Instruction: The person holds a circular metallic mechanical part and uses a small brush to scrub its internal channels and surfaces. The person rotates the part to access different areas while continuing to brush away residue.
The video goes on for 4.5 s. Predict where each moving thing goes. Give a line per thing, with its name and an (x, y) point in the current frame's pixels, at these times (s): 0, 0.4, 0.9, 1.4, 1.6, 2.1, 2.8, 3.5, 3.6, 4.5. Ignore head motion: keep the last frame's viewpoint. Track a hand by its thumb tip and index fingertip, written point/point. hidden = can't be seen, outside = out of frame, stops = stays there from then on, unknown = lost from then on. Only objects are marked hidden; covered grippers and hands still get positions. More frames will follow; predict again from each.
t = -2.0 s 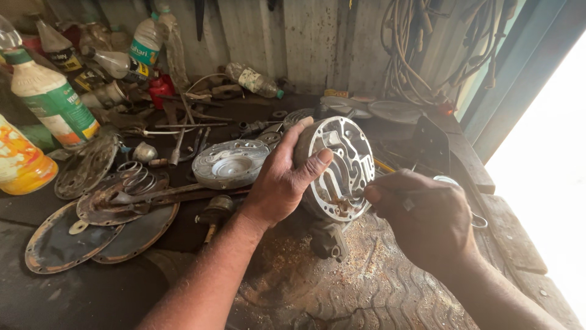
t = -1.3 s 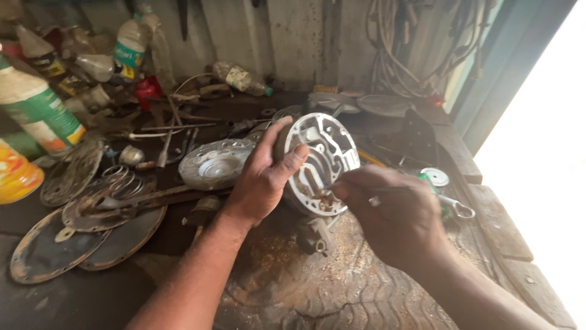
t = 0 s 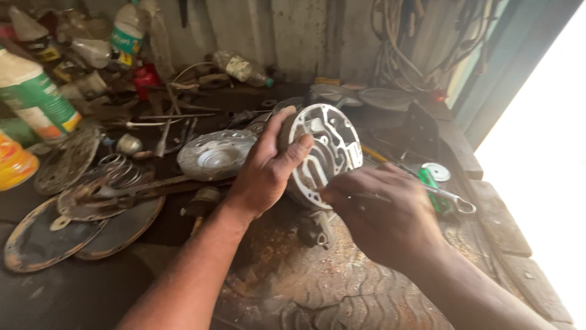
small thin brush tool: (359, 195) (349, 193) (348, 191) (356, 206) (355, 204) (352, 190) (364, 202) (356, 191) (361, 179) (372, 180)
right hand: (329, 197)/(329, 196) (321, 193)/(328, 189) (322, 194)/(331, 192) (314, 198)/(324, 198) (321, 196)/(331, 197) (325, 192)/(331, 190) (319, 192)/(330, 187) (323, 195)/(329, 190) (330, 186)/(330, 183) (338, 182)/(342, 182)

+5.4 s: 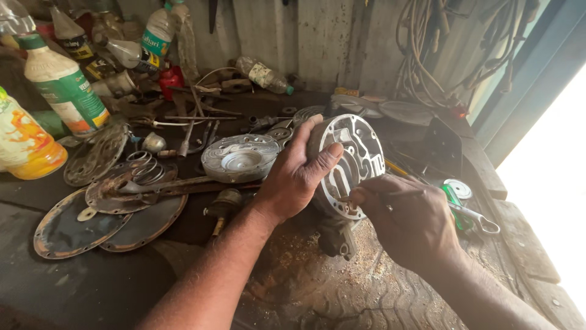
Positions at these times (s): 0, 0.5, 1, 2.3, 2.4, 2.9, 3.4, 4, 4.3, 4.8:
round metal housing with channels: (347, 169) (349, 169) (350, 169) (379, 172) (379, 171) (378, 170) (379, 171) stops
small thin brush tool: (392, 193) (393, 191) (424, 194) (432, 174) (410, 169) (401, 178) (418, 182) (412, 182) (410, 186) (399, 187)
left hand: (341, 147)/(324, 117) (341, 146)/(325, 115) (334, 153)/(324, 116) (346, 153)/(350, 127) (348, 155)/(352, 127) (346, 152)/(351, 124) (342, 150)/(348, 126) (342, 150)/(349, 127) stops
right hand: (360, 197)/(363, 194) (359, 195)/(362, 195) (383, 185)/(382, 190) (386, 167)/(386, 162) (385, 194)/(386, 197) (378, 185)/(369, 182) (398, 182)/(376, 185) (396, 196)/(372, 188) (404, 204)/(379, 191) (374, 194)/(370, 193)

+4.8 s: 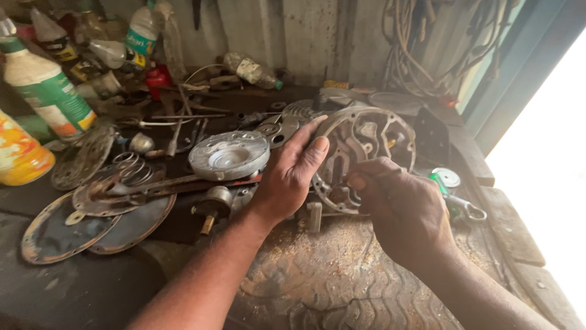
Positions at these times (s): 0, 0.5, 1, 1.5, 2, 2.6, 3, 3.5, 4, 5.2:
small thin brush tool: (380, 175) (380, 180) (383, 171) (380, 172) (370, 181) (375, 177) (379, 181) (394, 184) (367, 197) (368, 184)
left hand: (320, 139)/(326, 121) (321, 139)/(331, 121) (327, 144)/(330, 120) (329, 145)/(331, 119) (325, 142)/(328, 123) (329, 141)/(333, 121) (332, 145)/(331, 121) (329, 150)/(328, 126) stops
right hand: (355, 184)/(352, 184) (360, 181)/(354, 172) (355, 175)/(356, 182) (351, 173)/(353, 186) (347, 180)/(347, 184) (350, 180)/(351, 180) (365, 186)/(349, 179) (350, 167)/(346, 166) (343, 191)/(339, 189) (346, 183)/(352, 188)

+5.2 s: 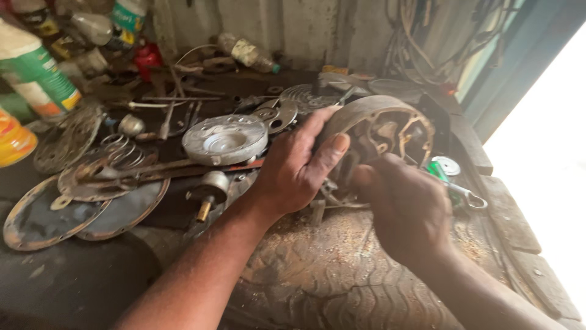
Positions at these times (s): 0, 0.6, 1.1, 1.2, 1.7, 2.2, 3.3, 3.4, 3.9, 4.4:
small thin brush tool: (380, 171) (383, 180) (377, 169) (396, 174) (374, 164) (360, 173) (383, 177) (384, 178) (381, 185) (407, 176)
left hand: (345, 135)/(341, 106) (344, 133)/(342, 108) (347, 137)/(345, 109) (345, 133)/(344, 107) (350, 134)/(346, 104) (347, 134)/(343, 106) (337, 127)/(342, 105) stops
right hand: (356, 169)/(362, 175) (354, 172)/(341, 183) (362, 166)/(356, 178) (355, 166)/(344, 182) (357, 164)/(356, 174) (336, 177)/(342, 175) (356, 168)/(346, 171) (356, 169)/(346, 170) (352, 176)/(343, 168) (371, 164)/(356, 162)

